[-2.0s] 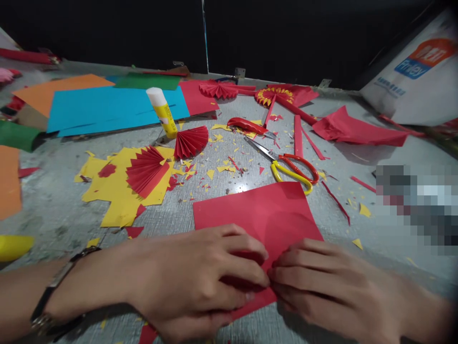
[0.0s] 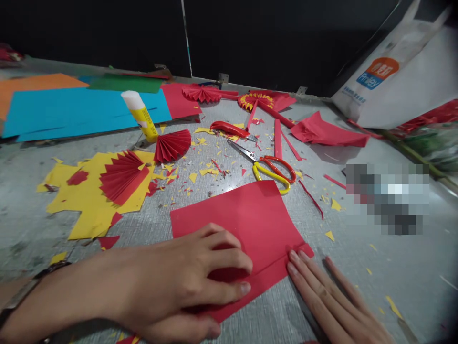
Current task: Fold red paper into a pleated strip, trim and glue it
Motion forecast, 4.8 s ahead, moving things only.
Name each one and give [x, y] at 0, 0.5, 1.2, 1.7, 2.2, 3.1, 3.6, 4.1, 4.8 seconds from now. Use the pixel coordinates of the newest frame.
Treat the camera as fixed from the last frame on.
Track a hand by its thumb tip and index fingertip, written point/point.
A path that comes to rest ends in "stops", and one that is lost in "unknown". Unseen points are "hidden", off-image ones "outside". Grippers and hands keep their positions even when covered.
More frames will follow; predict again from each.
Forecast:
left hand: [226, 341]/[250, 302] [215, 325]/[243, 321] outside/[256, 304] outside/[250, 308] outside/[240, 318] outside/[233, 309] outside/[243, 302] [214, 335]/[250, 299] [218, 302]/[249, 303]
right hand: [306, 323]/[292, 275] outside/[289, 282] [301, 335]/[305, 267] [322, 301]/[312, 260] [322, 301]/[313, 257] [263, 293]/[263, 294] [274, 285]/[256, 280] [277, 273]/[257, 272] [276, 269]/[255, 273]

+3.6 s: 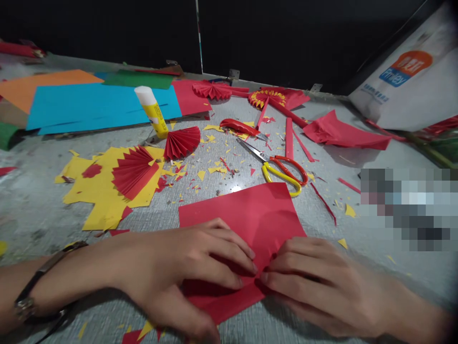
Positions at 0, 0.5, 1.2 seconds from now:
left hand: outside/[250, 306] [220, 338]/[257, 304] [225, 304]/[257, 308]
right hand: [282, 292]/[263, 285] [286, 280]/[265, 276] [284, 274]/[262, 277]

